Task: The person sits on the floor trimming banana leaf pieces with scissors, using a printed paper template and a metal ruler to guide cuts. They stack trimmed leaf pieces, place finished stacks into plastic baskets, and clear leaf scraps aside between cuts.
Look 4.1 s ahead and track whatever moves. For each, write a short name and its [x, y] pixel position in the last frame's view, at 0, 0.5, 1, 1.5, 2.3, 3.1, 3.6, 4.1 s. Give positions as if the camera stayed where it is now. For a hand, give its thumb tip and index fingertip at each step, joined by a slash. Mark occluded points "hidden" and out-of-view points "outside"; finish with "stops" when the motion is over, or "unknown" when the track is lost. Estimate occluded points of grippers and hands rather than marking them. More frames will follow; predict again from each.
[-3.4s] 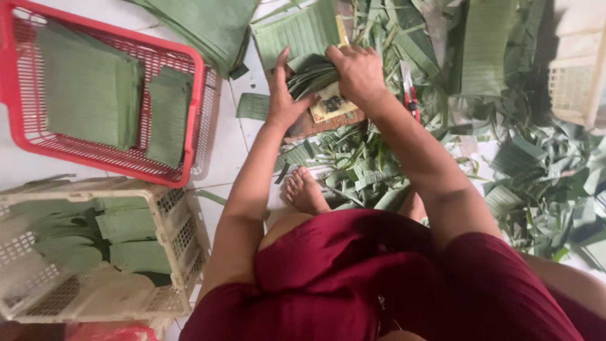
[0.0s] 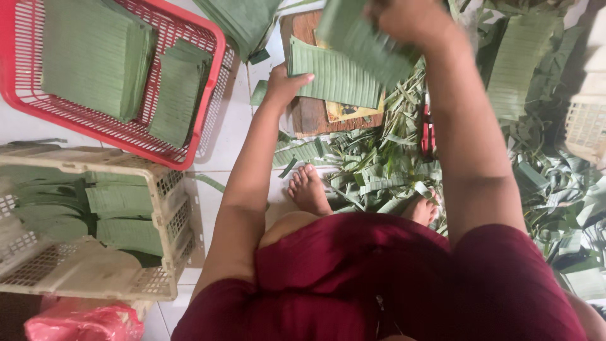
stack of banana leaf pieces: [335, 78] [324, 72] [315, 77] [319, 76] [320, 78] [324, 76] [323, 81] [312, 91]
yellow printed paper template: [350, 104] [350, 104] [350, 104] [350, 104] [350, 104] [350, 104] [350, 104] [349, 66]
rectangular banana leaf piece: hidden hidden hidden [495, 56] [478, 48] [319, 87] hidden hidden
left hand: [312, 76]/[308, 64] [309, 69]/[305, 60] [304, 69]/[296, 50] [298, 79]/[295, 61] [300, 78]/[295, 61] [315, 79]/[305, 66] [311, 93]/[307, 66] [286, 86]/[290, 75]

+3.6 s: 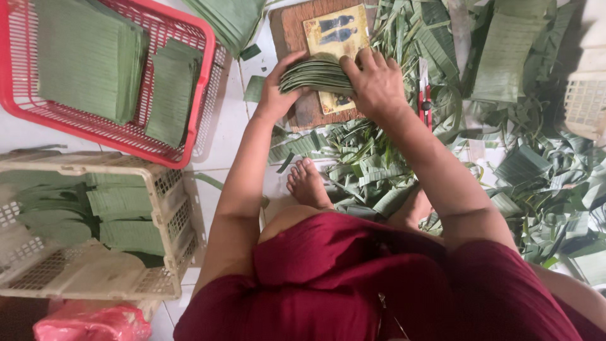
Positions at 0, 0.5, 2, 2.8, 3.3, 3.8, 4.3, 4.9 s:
stack of banana leaf pieces: [317, 75] [306, 85] [318, 62] [329, 63] [329, 67] [328, 58] [328, 65] [324, 67]
yellow printed paper template: [339, 52] [343, 57] [444, 146] [477, 163] stops
left hand: [306, 88]/[301, 61] [280, 81]/[283, 70] [286, 75]/[273, 59] [304, 68]/[302, 50] [303, 67]/[300, 50] [299, 60]/[296, 48] [309, 35]/outside [322, 78]/[310, 44]
right hand: [351, 90]/[346, 62] [349, 47]/[363, 8] [445, 90]/[440, 75] [353, 82]/[366, 44] [363, 87]/[365, 60] [358, 84]/[366, 68] [330, 101]/[333, 93] [341, 113]/[339, 111]

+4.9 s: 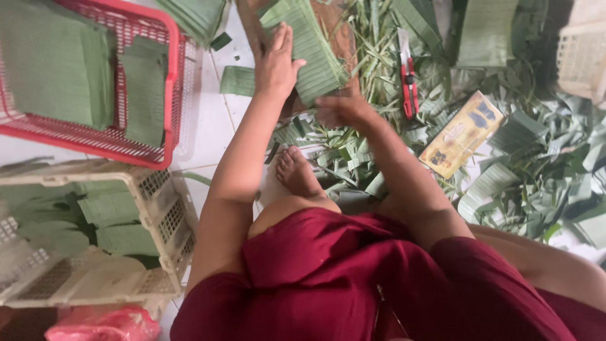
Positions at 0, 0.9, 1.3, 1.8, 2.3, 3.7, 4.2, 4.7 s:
metal ruler: [442, 21] [442, 21] [436, 54] [313, 74] [317, 81] [320, 78] [319, 78] [323, 82]
left hand: [304, 61]/[288, 26] [316, 78]/[290, 25] [318, 80]/[292, 26] [320, 83]/[290, 23] [317, 89]/[304, 20] [318, 88]/[301, 22] [319, 83]/[303, 22] [317, 83]/[297, 20]
right hand: [328, 97]/[326, 95] [445, 87]/[459, 75] [454, 59]/[445, 63] [338, 92]/[338, 89] [408, 76]/[405, 71] [347, 103]/[355, 104] [345, 104]/[352, 106] [400, 75]/[417, 62]

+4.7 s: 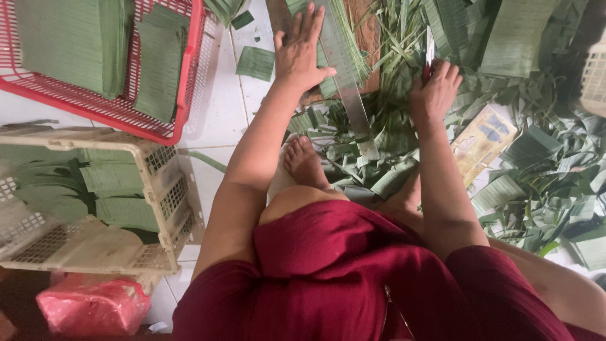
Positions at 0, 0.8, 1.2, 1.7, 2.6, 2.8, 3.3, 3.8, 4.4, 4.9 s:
red utility knife: [428, 66] [425, 36] [339, 17] [336, 13] [370, 113] [373, 92] [338, 7] [351, 54] [371, 78] [337, 6]
right hand: [417, 76]/[436, 65] [402, 49]/[429, 37] [334, 26]/[349, 19] [333, 15]/[344, 1] [367, 125]/[377, 120] [370, 103]/[380, 93] [333, 13]/[350, 0] [348, 63]/[362, 50] [364, 88]/[370, 79] [333, 16]/[346, 5]

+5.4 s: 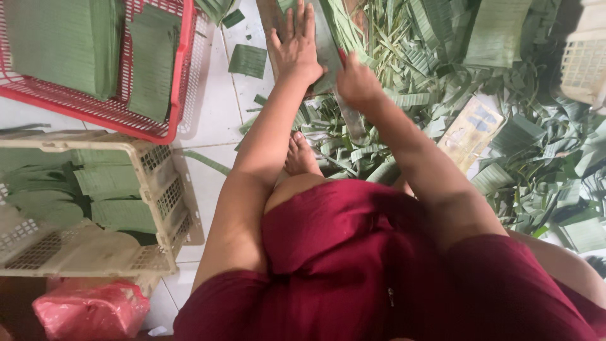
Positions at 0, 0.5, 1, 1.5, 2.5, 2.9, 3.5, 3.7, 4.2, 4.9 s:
stack of banana leaf pieces: [322, 40] [317, 39] [316, 40] [313, 40] [310, 41] [310, 39] [310, 40] [309, 39] [310, 35] [301, 24]
metal ruler: [335, 66] [332, 63] [332, 66] [331, 61] [326, 61] [326, 58] [326, 61] [325, 59] [388, 44] [388, 44]
red utility knife: [343, 57] [349, 37] [339, 50] [350, 71] [379, 6] outside outside outside stops
left hand: [324, 69]/[307, 2] [326, 70]/[308, 2] [324, 70]/[307, 2] [323, 69]/[304, 3] [323, 73]/[304, 7] [321, 76]/[302, 8] [322, 76]/[303, 10] [321, 79]/[302, 8] [322, 81]/[298, 6] [322, 86]/[281, 12]
right hand: [340, 74]/[343, 70] [346, 54]/[355, 42] [334, 64]/[340, 54] [352, 86]/[354, 80] [370, 12]/[380, 11] outside outside [333, 80]/[342, 44] [324, 44]/[341, 18] [302, 50]/[324, 22]

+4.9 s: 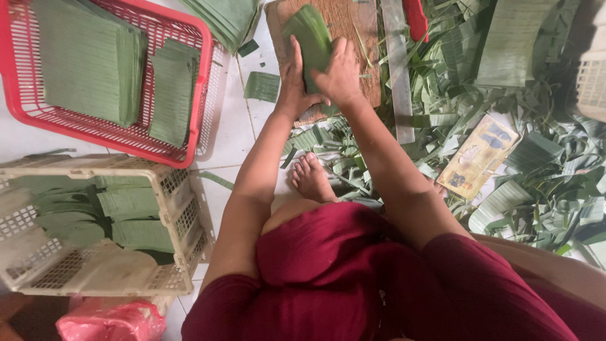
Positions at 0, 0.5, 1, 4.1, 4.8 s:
stack of banana leaf pieces: [312, 47] [322, 48] [426, 55] hidden hidden
long banana leaf sheet: [511, 43] [511, 43] [511, 43] [511, 43] [483, 36]
narrow banana leaf piece: hidden [331, 96] [328, 60] hidden hidden
left hand: [333, 105]/[292, 38] [315, 84]/[279, 46] [311, 44]/[297, 22] [424, 37]/[412, 40] [433, 39]/[425, 37]
right hand: [313, 71]/[334, 45] [333, 69]/[349, 38] [420, 57]/[426, 31] unknown

